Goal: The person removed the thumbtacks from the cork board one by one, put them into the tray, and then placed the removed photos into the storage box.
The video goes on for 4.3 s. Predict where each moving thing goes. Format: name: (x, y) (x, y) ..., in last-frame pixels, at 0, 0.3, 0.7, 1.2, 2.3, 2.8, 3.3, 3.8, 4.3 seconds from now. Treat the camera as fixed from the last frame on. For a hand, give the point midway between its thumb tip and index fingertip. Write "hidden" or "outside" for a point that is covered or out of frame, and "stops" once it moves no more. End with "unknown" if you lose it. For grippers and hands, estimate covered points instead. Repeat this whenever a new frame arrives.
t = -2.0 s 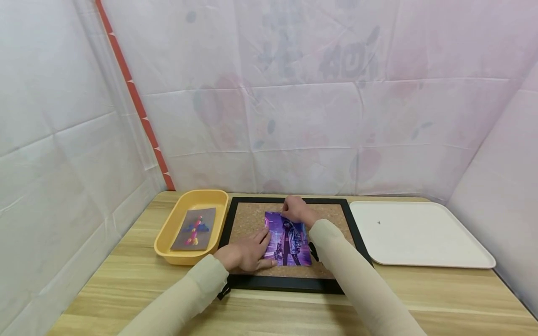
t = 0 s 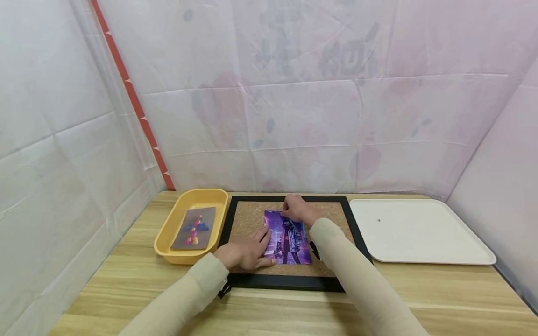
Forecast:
small metal thumbtack: (282, 213) (282, 213) (283, 213) (283, 213) (294, 214) (298, 216) (306, 216) (322, 215) (338, 215)
right hand: (288, 218) (288, 218) (289, 218) (289, 217) (301, 217) (304, 219) (312, 218) (328, 216) (345, 217)

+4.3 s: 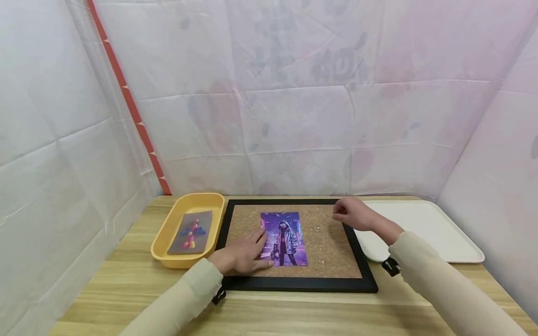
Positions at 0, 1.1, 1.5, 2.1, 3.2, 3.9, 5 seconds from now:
small metal thumbtack: (333, 217) (364, 225) (371, 228) (372, 228) hidden hidden (372, 229)
right hand: (339, 218) (372, 227) (380, 231) (382, 229) (349, 212) (330, 213) (309, 217)

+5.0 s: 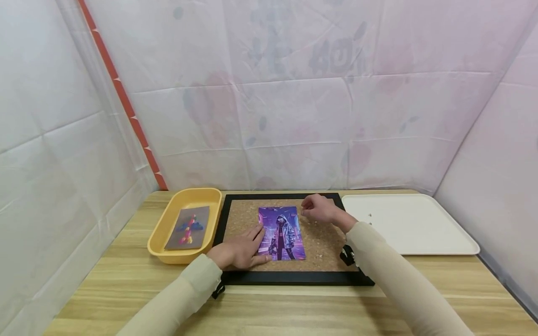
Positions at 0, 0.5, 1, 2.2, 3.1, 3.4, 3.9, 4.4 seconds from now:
right hand: (307, 211) (304, 211) (303, 210) (300, 223) stops

